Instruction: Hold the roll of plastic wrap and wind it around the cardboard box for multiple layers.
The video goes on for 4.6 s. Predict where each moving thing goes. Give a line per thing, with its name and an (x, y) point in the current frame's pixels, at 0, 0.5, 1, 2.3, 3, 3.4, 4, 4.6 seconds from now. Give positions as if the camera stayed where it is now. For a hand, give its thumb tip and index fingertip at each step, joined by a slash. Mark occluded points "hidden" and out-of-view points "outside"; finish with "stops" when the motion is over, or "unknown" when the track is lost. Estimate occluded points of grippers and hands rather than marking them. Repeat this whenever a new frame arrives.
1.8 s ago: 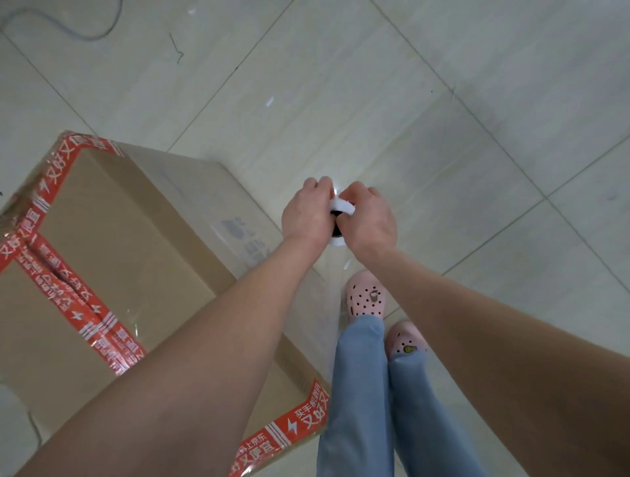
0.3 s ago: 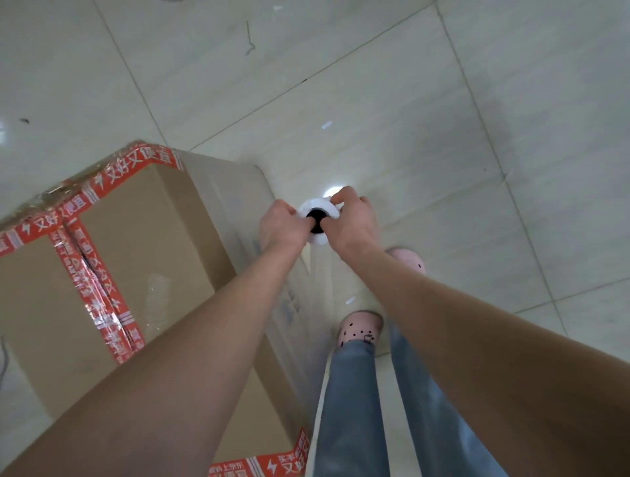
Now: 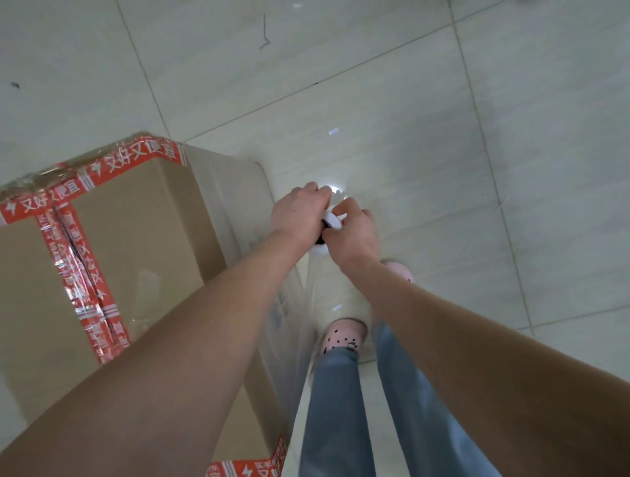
roll of clear plastic wrap: (324, 232) (288, 190) (280, 181) (221, 105) (198, 88) (159, 76) (123, 68) (117, 50)
left hand: (322, 207)/(320, 200) (281, 189)/(270, 190) (266, 163)/(265, 155) (207, 105)/(197, 107) (179, 82)/(177, 80) (153, 82)/(140, 84) (116, 77)/(110, 85) (94, 48)/(94, 43)
right hand: (328, 227)/(332, 213) (303, 180)/(296, 165) (285, 165)/(281, 153) (227, 100)/(229, 87) (197, 77)/(214, 65) (160, 62)/(162, 53) (119, 53)/(124, 42) (108, 29)/(102, 36)

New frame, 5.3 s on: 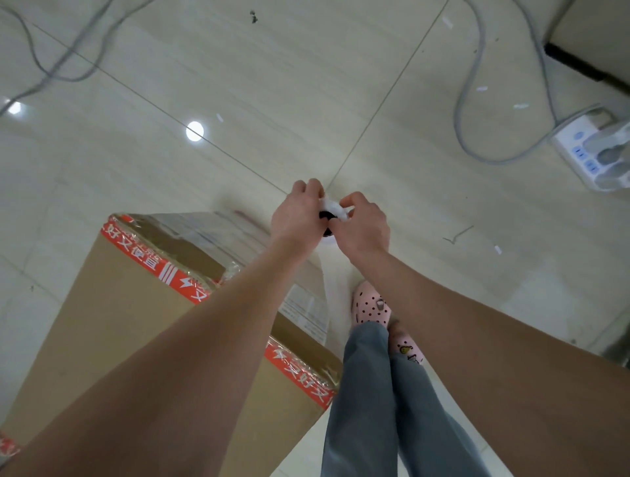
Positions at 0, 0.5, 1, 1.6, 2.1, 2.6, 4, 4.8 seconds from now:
roll of clear plastic wrap: (329, 221) (308, 196) (312, 199) (269, 163) (246, 155) (218, 145) (148, 145) (115, 154)
left hand: (321, 217)/(315, 198) (299, 193)/(287, 198) (297, 185)/(296, 172) (264, 167)/(252, 175) (233, 157)/(226, 156) (210, 148)/(198, 141) (136, 151)/(129, 154) (103, 160)/(112, 158)
right hand: (332, 218)/(337, 205) (317, 191)/(320, 176) (322, 190)/(319, 176) (273, 155)/(274, 142) (248, 144)/(243, 134) (213, 129)/(211, 126) (144, 141)/(152, 125) (110, 146)/(114, 136)

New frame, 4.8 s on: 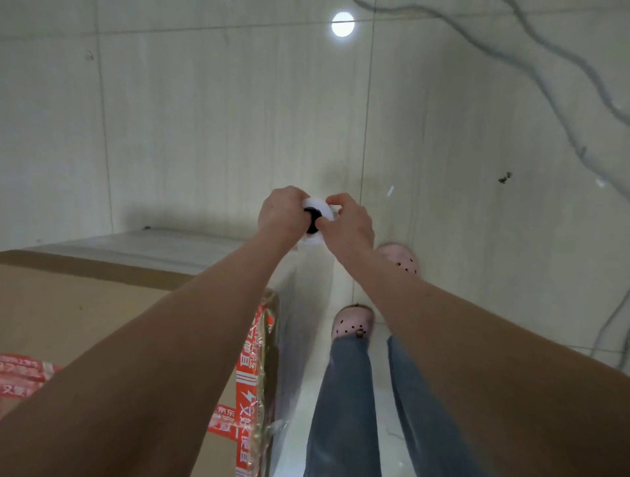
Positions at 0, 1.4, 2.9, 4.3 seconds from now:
roll of clear plastic wrap: (314, 219) (251, 182) (202, 148) (117, 144)
left hand: (300, 213)/(307, 216) (233, 179)/(233, 178) (190, 140)/(187, 130) (105, 152)/(105, 154)
right hand: (319, 218)/(329, 199) (247, 171)/(261, 156) (198, 127)/(198, 129) (106, 131)/(104, 129)

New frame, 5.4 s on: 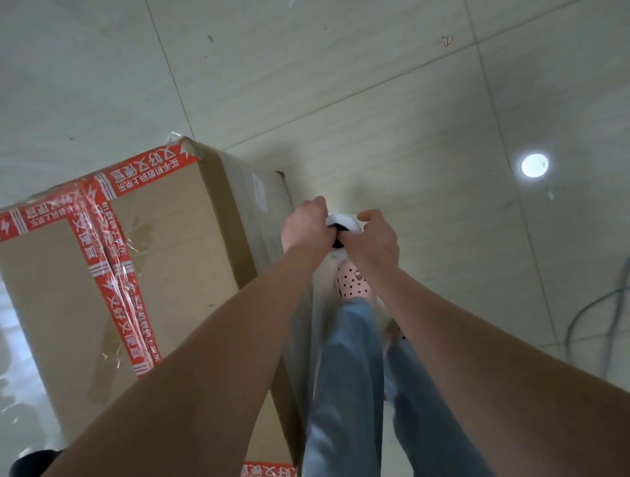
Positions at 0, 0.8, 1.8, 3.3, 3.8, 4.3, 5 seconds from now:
roll of clear plastic wrap: (339, 236) (325, 182) (299, 131) (234, 74) (220, 77) (207, 65) (170, 64)
left hand: (323, 221)/(319, 215) (311, 174)/(305, 174) (292, 133)/(276, 125) (222, 78)/(224, 78) (205, 79)/(208, 84) (186, 57)/(184, 54) (150, 54)/(150, 50)
right hand: (345, 229)/(360, 213) (334, 175)/(338, 160) (308, 126)/(309, 112) (229, 67)/(250, 63) (216, 72)/(230, 65) (203, 52)/(211, 41) (162, 52)/(165, 48)

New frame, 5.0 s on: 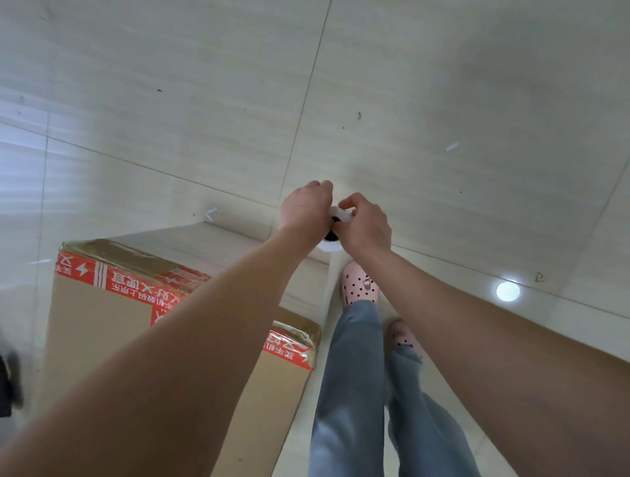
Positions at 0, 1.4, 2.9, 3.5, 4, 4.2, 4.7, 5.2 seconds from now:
roll of clear plastic wrap: (333, 229) (264, 178) (196, 164) (166, 171) (115, 170) (105, 177) (112, 179) (80, 198)
left hand: (322, 207)/(322, 197) (258, 181)/(244, 183) (177, 160)/(176, 160) (152, 170)/(156, 160) (108, 177)/(108, 176) (103, 183)/(97, 189) (97, 180)/(103, 169) (73, 209)/(87, 201)
right hand: (334, 218)/(337, 207) (272, 168)/(267, 158) (186, 148)/(182, 147) (156, 166)/(153, 159) (107, 165)/(116, 150) (99, 165)/(101, 157) (101, 176)/(100, 168) (66, 183)/(65, 185)

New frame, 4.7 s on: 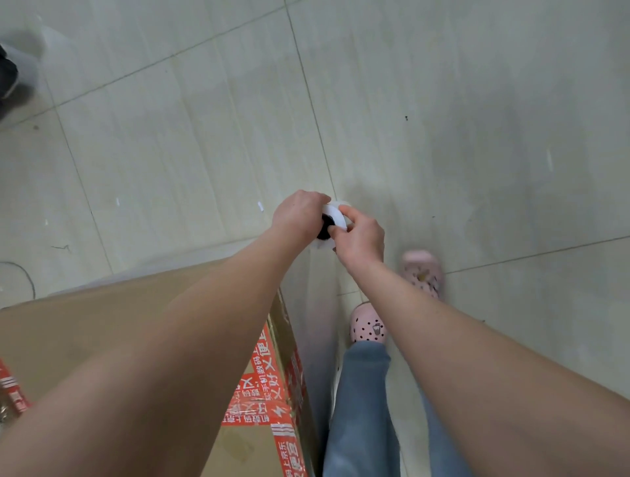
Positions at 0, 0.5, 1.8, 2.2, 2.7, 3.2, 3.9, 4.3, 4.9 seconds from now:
roll of clear plastic wrap: (328, 225) (289, 203) (234, 180) (216, 170) (195, 165) (159, 166) (131, 174) (109, 183) (102, 175)
left hand: (318, 212)/(326, 194) (274, 202)/(286, 197) (223, 176)/(215, 163) (205, 174)/(200, 182) (180, 161)/(178, 149) (150, 173)/(143, 171) (118, 179)/(128, 171) (106, 194)/(111, 200) (86, 181)/(85, 176)
right hand: (330, 226)/(332, 206) (300, 192)/(292, 177) (234, 166)/(231, 158) (210, 158)/(221, 143) (189, 152)/(190, 147) (149, 154)/(163, 136) (118, 164)/(126, 161) (92, 167)/(101, 171) (88, 165)/(95, 171)

